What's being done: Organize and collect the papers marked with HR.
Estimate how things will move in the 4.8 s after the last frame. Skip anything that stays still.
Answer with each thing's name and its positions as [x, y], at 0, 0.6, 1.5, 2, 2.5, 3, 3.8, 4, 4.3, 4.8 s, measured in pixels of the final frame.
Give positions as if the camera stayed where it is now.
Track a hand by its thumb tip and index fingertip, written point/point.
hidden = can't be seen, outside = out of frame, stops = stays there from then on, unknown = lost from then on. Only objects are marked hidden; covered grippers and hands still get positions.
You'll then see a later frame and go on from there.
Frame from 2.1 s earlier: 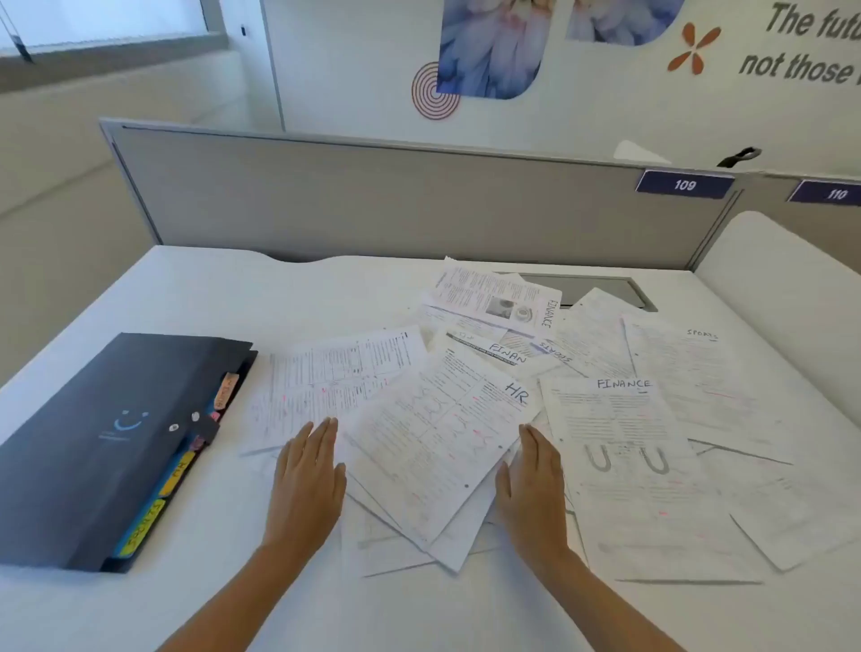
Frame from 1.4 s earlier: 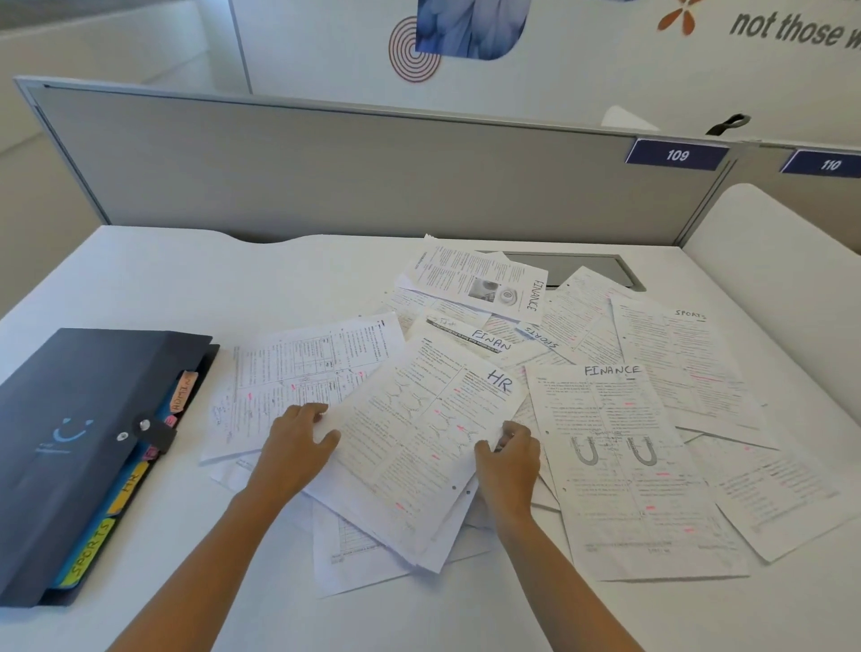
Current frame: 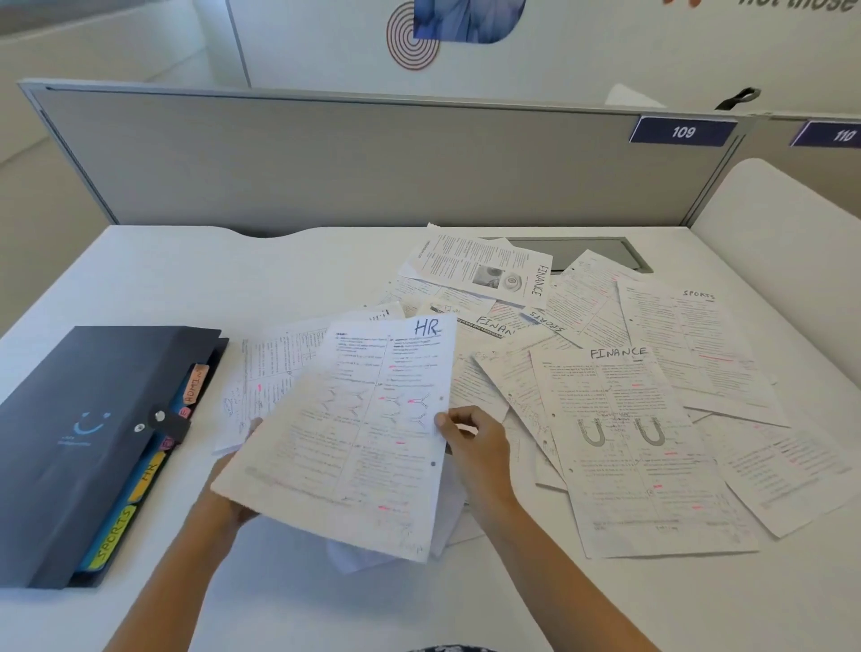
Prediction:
HR sheet with zigzag diagrams: [357, 430] [337, 466] [312, 465] [295, 470] [311, 468] [345, 464] [345, 561] [440, 489] [360, 553] [386, 539]
HR sheet with tables: [285, 363] [285, 363] [285, 363] [298, 352] [393, 326] [414, 253] [321, 453] [330, 446] [342, 429] [389, 416]
FINANCE sheet with magnet drawings: [630, 444] [630, 444] [630, 444] [630, 444] [630, 444] [630, 444] [630, 444] [630, 444] [634, 441] [579, 429]
ADMIN sheet with text columns: [468, 390] [458, 430] [432, 432] [274, 388] stops
FINANCE sheet with dark header bar: [484, 331] [484, 331] [421, 317] [409, 308] stops
left hand: [265, 421]/[287, 444] [268, 468]/[269, 446] [240, 475]/[232, 456] [226, 480]/[219, 464] [242, 475]/[236, 458] [257, 442]/[285, 463] [291, 453]/[287, 449] [288, 454]/[282, 449] [292, 445]/[291, 444] [321, 433]/[318, 433]
right hand: [439, 418]/[440, 422] [475, 442]/[509, 436] [479, 416]/[480, 392] [392, 391]/[389, 395] [491, 303]/[490, 306] [538, 205]/[537, 209] [423, 336]/[415, 324] [462, 342]/[453, 330] [567, 401]/[572, 378] [520, 415]/[533, 390]

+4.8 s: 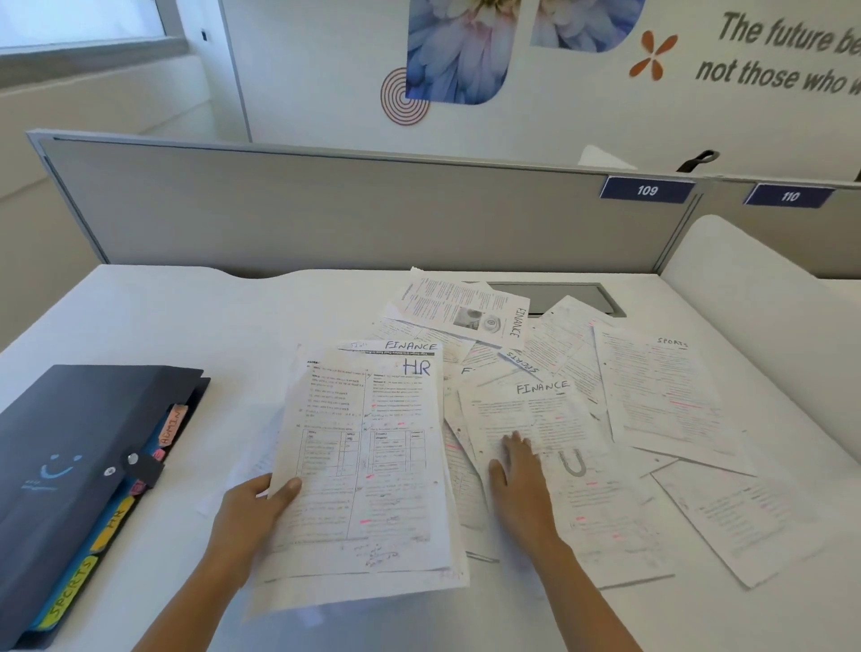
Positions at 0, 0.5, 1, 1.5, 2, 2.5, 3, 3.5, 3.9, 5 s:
HR sheet with zigzag diagrams: [361, 590] [388, 597] [395, 595] [380, 588] [368, 585] [370, 596] [372, 593] [371, 596] [364, 603] hidden
HR sheet with tables: [363, 460] [395, 461] [400, 462] [378, 459] [368, 456] [373, 467] [314, 483] [339, 487] [343, 493] hidden
HR sheet with two circles: hidden hidden hidden [509, 431] [502, 443] [532, 331] [435, 445] [439, 475] [438, 473] [420, 389]
FINANCE sheet with magnet drawings: [558, 473] [549, 481] [515, 471] [484, 439] [449, 403] stops
left hand: [299, 476]/[297, 476] [334, 472]/[332, 471] [340, 470]/[338, 468] [320, 474]/[317, 470] [306, 474]/[301, 472] [310, 481]/[304, 469] [280, 434]/[312, 471] [320, 424]/[345, 446] [329, 438]/[351, 459] [341, 352]/[348, 341]
right hand: [500, 458]/[513, 432] [640, 475]/[681, 472] [576, 476]/[590, 473] [495, 454]/[487, 441] [573, 459]/[583, 459] [629, 375]/[622, 363] [515, 361]/[489, 366] [392, 395]/[370, 390] [483, 427]/[510, 409] [495, 364]/[509, 359]

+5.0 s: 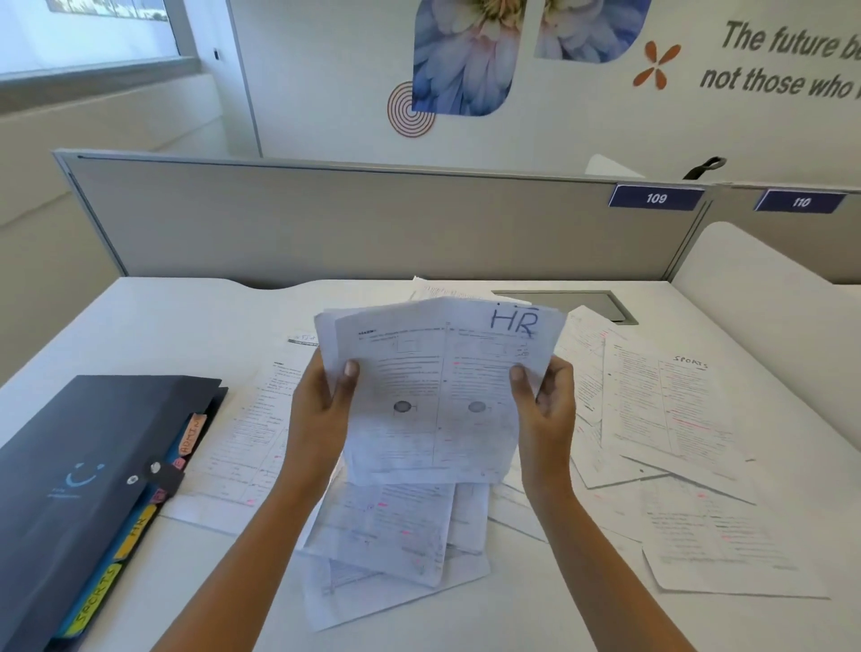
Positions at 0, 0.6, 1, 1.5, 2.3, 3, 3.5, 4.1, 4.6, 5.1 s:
HR sheet with two circles: [437, 397] [424, 409] [328, 443] [306, 476] [329, 483] [367, 486] [374, 490] [334, 463] [296, 477] [291, 468]
FINANCE sheet with magnet drawings: [383, 531] [383, 531] [383, 531] [418, 466] [406, 415] hidden hidden hidden hidden hidden
ADMIN sheet with gray boxes: hidden hidden hidden hidden hidden [551, 451] [575, 462] [557, 374] [497, 423] [567, 408]
ADMIN sheet with tables: hidden hidden hidden hidden hidden hidden [546, 503] [521, 361] [413, 549] [413, 549]
FINANCE sheet with ruled header: [470, 518] [470, 518] [470, 518] [473, 415] [428, 389] [428, 389] [428, 389] [428, 389] hidden hidden
FINANCE sheet with plain text: hidden hidden hidden hidden [477, 419] [476, 441] [476, 441] [476, 441] hidden hidden
left hand: [359, 361]/[365, 349] [357, 411]/[358, 415] [259, 444]/[265, 455] [239, 486]/[245, 483] [262, 488]/[268, 487] [303, 482]/[306, 481] [313, 483]/[315, 483] [278, 476]/[280, 468] [232, 487]/[232, 483] [223, 464]/[225, 471]
right hand: [510, 371]/[524, 367] [494, 412]/[494, 404] [486, 471]/[511, 458] [500, 460]/[496, 465] [465, 455]/[454, 456] [516, 474]/[524, 451] [604, 481]/[668, 493] [569, 435]/[562, 436] [577, 441]/[580, 443] [631, 456]/[628, 449]

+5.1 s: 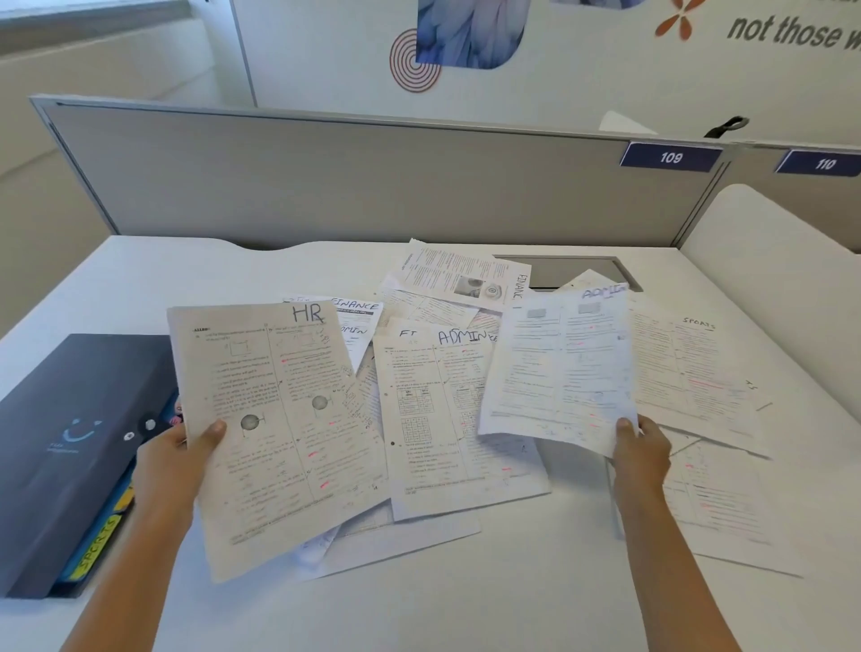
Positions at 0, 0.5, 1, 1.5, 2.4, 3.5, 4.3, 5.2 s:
HR sheet with two circles: [285, 428] [285, 415] [314, 384] [356, 388] [341, 426] [335, 438] [368, 443] [354, 441]
ADMIN sheet with gray boxes: [562, 370] [475, 431] stops
SPORTS sheet with text and tables: [713, 508] [713, 508] [708, 505] [584, 431] [514, 496] [514, 496] [514, 496] [553, 429]
SPORTS sheet with peak diagrams: hidden [625, 429] [625, 429] [625, 429] [551, 379] [472, 385] [495, 384] [636, 382]
SPORTS sheet with pink marks: [697, 376] [697, 376] [697, 376] [697, 376] [652, 381] [820, 465] stops
left hand: [216, 422]/[219, 428] [216, 405]/[220, 417] [246, 353]/[253, 361] [290, 380]/[293, 385] [280, 417]/[284, 418] [276, 424]/[278, 427] [312, 425]/[316, 428] [295, 427]/[297, 431]
right hand: [626, 422]/[624, 415] [583, 442]/[581, 424] [621, 490]/[659, 482] [545, 476]/[549, 460] [586, 451]/[585, 426] [563, 449]/[542, 417] [590, 419]/[607, 411] [663, 438]/[691, 418]

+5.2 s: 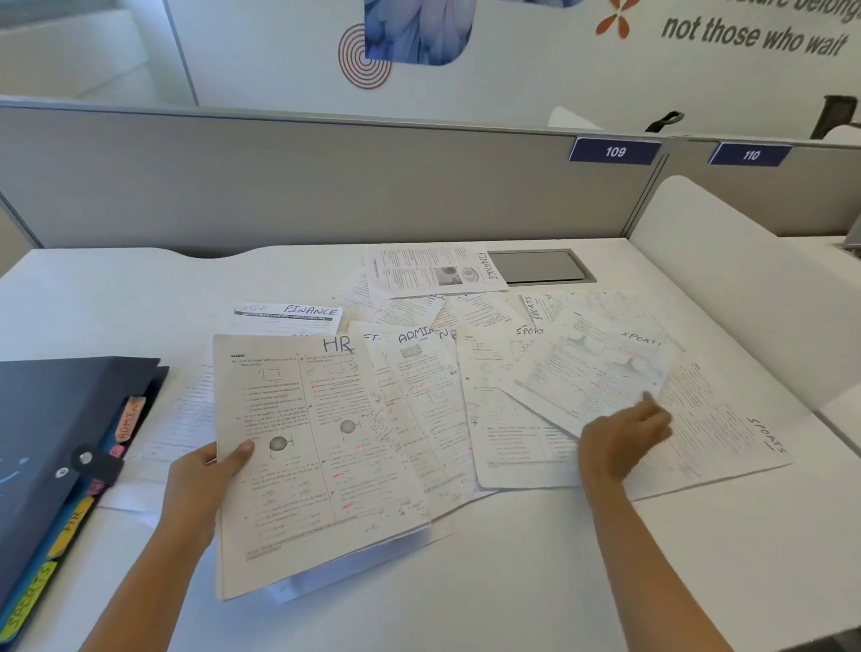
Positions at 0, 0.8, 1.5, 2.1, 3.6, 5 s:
HR sheet with two circles: [318, 454] [319, 458] [297, 465] [314, 461] [303, 465] [375, 443]
HR sheet with black dots and pink marks: [482, 312] [482, 312] [482, 312] [482, 312] [482, 312] [461, 319]
FINANCE sheet with magnet drawings: hidden hidden hidden [394, 391] [403, 396] [555, 445]
ADMIN sheet with gray boxes: [430, 410] [433, 412] [420, 406] [579, 387] [648, 354] [648, 354]
ADMIN sheet with tables: hidden hidden hidden [505, 404] [551, 401] hidden
SPORTS sheet with text and tables: [518, 423] [607, 423] [607, 423] [607, 423] [607, 423] hidden
SPORTS sheet with peak diagrams: [592, 374] [704, 373] stops
FINANCE sheet with ruled header: hidden hidden hidden [414, 378] [429, 354] [609, 353]
left hand: [252, 446]/[254, 450] [255, 452]/[256, 452] [226, 464]/[227, 462] [249, 454]/[251, 453] [237, 462]/[239, 461] [318, 428]/[321, 426]
right hand: [621, 424]/[646, 402] [476, 429]/[506, 419] [478, 426]/[492, 428] [588, 427]/[621, 407] [429, 398]/[442, 398] [508, 321]/[531, 309]

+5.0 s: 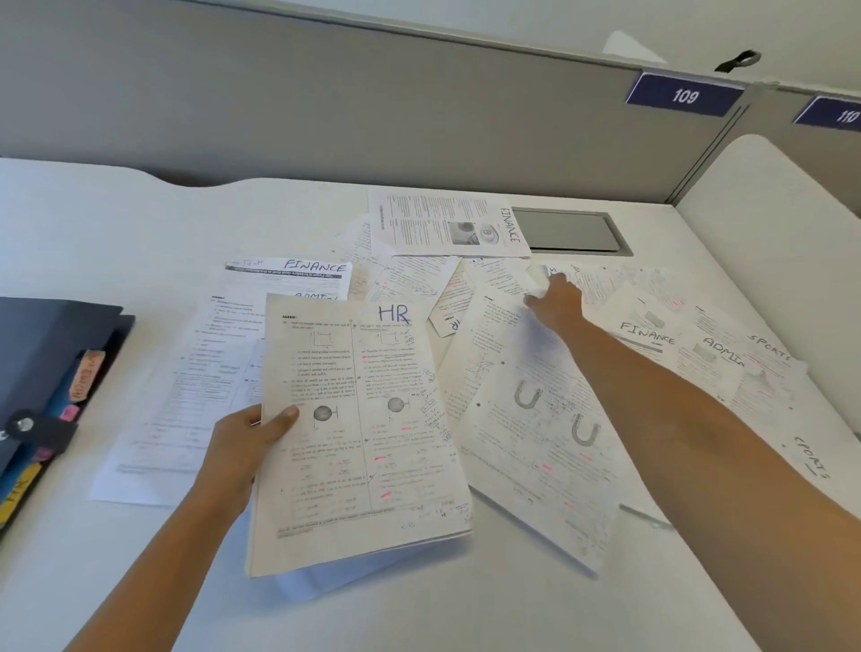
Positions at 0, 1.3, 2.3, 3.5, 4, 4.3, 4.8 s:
HR sheet with two circles: [361, 430] [373, 453] [293, 550] hidden hidden hidden hidden
HR sheet with black dots and pink marks: [474, 289] [463, 285] [412, 455] [380, 399] [366, 388] [365, 394] [316, 420]
HR sheet with plain text: hidden hidden [468, 242] [452, 234] [499, 224] [511, 183] [466, 417]
FINANCE sheet with photos: [447, 223] [368, 228] [187, 257] stops
left hand: [297, 409]/[301, 407] [307, 426]/[312, 427] [308, 411]/[329, 429] [327, 387]/[324, 374] [308, 384]/[304, 369] [306, 386]/[303, 368] [294, 393]/[309, 404]
right hand: [526, 296]/[554, 284] [532, 347]/[536, 333] [426, 302]/[411, 309] [484, 269]/[525, 252] [544, 237]/[549, 236] [545, 232]/[552, 232] [469, 278]/[454, 278]

